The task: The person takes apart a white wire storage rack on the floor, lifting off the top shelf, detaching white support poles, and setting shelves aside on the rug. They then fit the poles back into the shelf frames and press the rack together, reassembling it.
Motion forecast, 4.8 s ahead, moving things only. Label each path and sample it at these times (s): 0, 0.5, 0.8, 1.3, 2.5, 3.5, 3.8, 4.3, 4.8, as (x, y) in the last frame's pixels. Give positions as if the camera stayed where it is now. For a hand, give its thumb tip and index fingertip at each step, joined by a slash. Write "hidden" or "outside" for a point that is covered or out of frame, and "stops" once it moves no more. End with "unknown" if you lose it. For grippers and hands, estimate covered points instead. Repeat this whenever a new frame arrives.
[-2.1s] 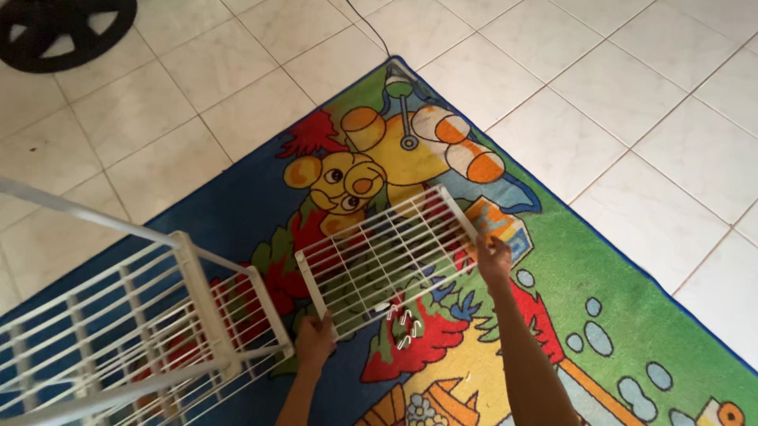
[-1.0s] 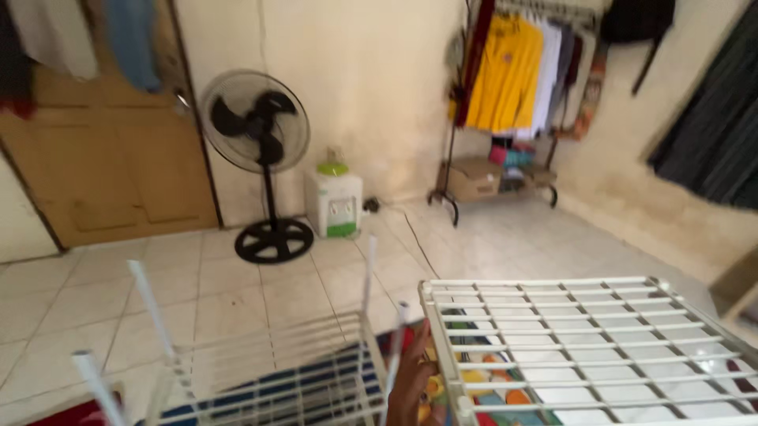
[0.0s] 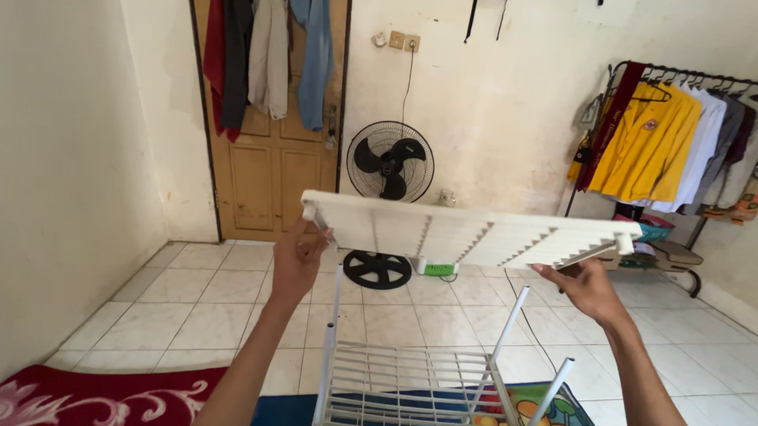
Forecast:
white wire shelf panel: (462, 234) (461, 250) (455, 251) (470, 250) (466, 292) (438, 288) (434, 289) (435, 307) (429, 315)
left hand: (327, 238)/(321, 222) (346, 254)/(348, 251) (342, 259)/(344, 251) (344, 264)/(336, 252) (339, 271)/(340, 259) (337, 276)/(336, 265) (335, 277)/(333, 266) (338, 273)/(331, 266) (332, 281)/(329, 270)
right hand: (539, 271)/(541, 264) (545, 271)/(552, 262) (539, 270)/(545, 264) (538, 273)/(541, 268) (547, 301)/(539, 280) (532, 300)/(525, 278) (530, 302)/(526, 279) (531, 308)/(527, 285) (528, 306)/(525, 289)

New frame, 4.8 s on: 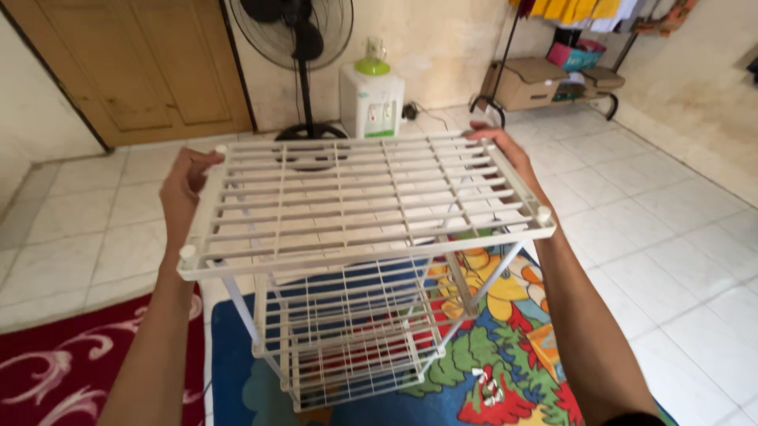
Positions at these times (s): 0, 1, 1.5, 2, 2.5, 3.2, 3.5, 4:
left hand: (227, 177)/(216, 162) (255, 142)/(252, 155) (250, 138)/(247, 143) (214, 260)/(226, 230) (404, 276)/(411, 261) (506, 239)/(537, 214) (506, 240)/(539, 215) (529, 261)/(555, 210)
right hand: (475, 162)/(471, 142) (466, 124)/(470, 140) (457, 120)/(459, 128) (534, 222)/(528, 193) (510, 232)/(508, 218) (500, 239)/(501, 229) (501, 239)/(502, 232) (532, 213)/(518, 223)

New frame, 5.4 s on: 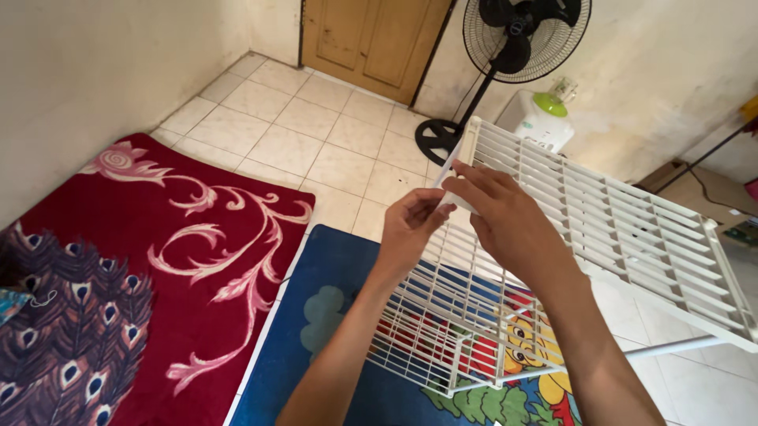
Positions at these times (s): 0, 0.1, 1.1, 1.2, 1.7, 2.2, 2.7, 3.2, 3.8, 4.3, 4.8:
white wire shelf panel: (586, 219) (587, 218) (581, 212) (571, 211) (570, 214) (563, 219) (537, 221) (518, 222) (495, 225) (505, 212) (517, 210)
left hand: (446, 209)/(449, 197) (445, 211)/(446, 197) (505, 152)/(470, 114) (498, 154)/(464, 115) (503, 172)/(465, 120) (501, 140)/(468, 106) (479, 125)/(451, 129) (667, 205)/(638, 204) (662, 211)/(632, 212) (732, 237)/(695, 214) outside/(723, 322)
right hand: (476, 217)/(450, 184) (475, 218)/(449, 185) (670, 227)/(701, 209) (653, 232)/(684, 215) (642, 244)/(686, 220) (670, 223)/(701, 200) (660, 197)/(646, 218) (670, 203)/(639, 208) (646, 226)/(616, 225) (691, 248)/(680, 243) (667, 292)/(660, 279)

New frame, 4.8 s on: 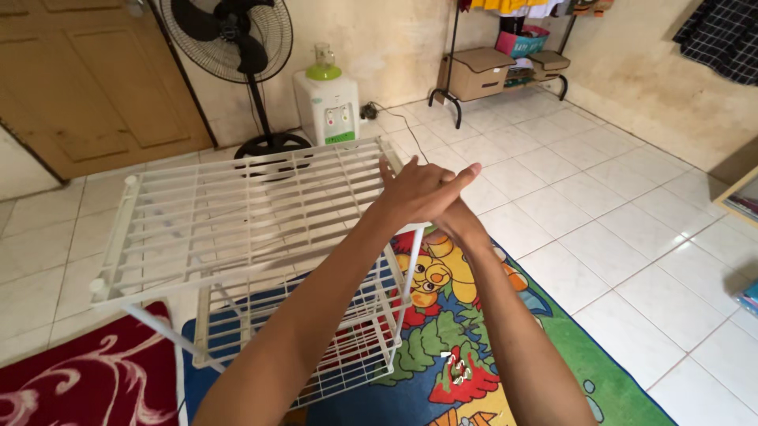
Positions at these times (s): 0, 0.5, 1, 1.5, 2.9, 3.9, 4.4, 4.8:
white wire shelf panel: (263, 217) (251, 219) (286, 196) (341, 192) (317, 197) (285, 205) (265, 228) (268, 222)
left hand: (477, 172)/(456, 192) (451, 196)/(443, 217) (352, 154)/(354, 135) (189, 153)/(202, 171) (159, 227)/(193, 230) (349, 166)/(330, 145) (386, 155)/(382, 145) (388, 149)/(384, 146)
right hand: (408, 199)/(411, 187) (413, 219)/(422, 218) (391, 142)/(409, 141) (177, 144)/(198, 155) (125, 221)/(144, 206) (374, 152)/(383, 138) (395, 162)/(388, 133) (394, 163)/(390, 130)

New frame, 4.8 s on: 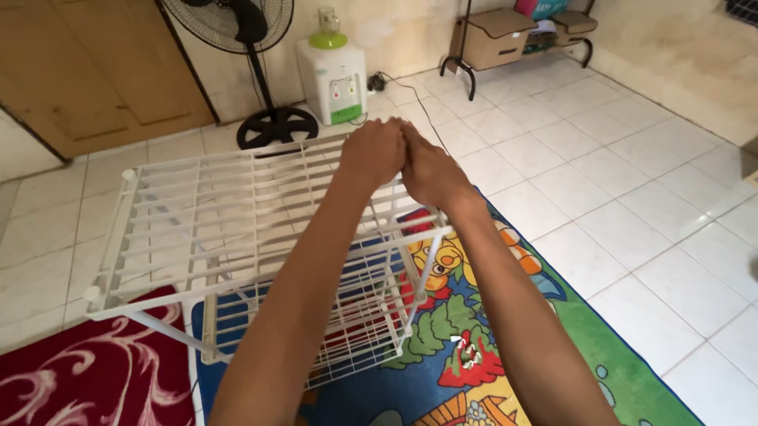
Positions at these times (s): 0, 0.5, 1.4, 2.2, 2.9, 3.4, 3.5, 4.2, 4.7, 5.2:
white wire shelf panel: (270, 217) (277, 209) (287, 195) (325, 192) (286, 213) stops
left hand: (399, 135)/(395, 131) (413, 145)/(396, 116) (317, 166)/(294, 129) (178, 210)/(188, 216) (181, 198)/(143, 177) (257, 188)/(233, 158) (255, 187)/(230, 153) (566, 291)/(570, 242) (487, 334)/(490, 324) (456, 352)/(455, 340)
right hand: (406, 152)/(402, 114) (414, 155)/(417, 149) (364, 140)/(385, 134) (171, 162)/(173, 151) (220, 163)/(231, 141) (329, 173)/(348, 134) (326, 171)/(346, 135) (539, 174)/(535, 166) (529, 315)/(521, 309) (466, 351)/(463, 341)

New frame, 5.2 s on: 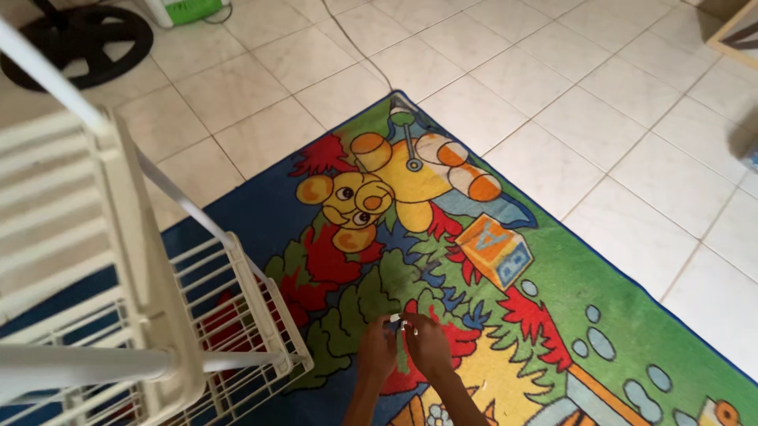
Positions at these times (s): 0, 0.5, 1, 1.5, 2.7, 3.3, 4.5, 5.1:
small white plastic caps: (397, 319) (397, 319) (414, 323) (177, 314) hidden hidden hidden hidden
left hand: (394, 328)/(391, 311) (395, 322)/(390, 310) (412, 314)/(410, 305) unknown
right hand: (408, 325)/(402, 311) (403, 320)/(401, 314) (411, 330)/(420, 313) (293, 312)/(283, 256) unknown

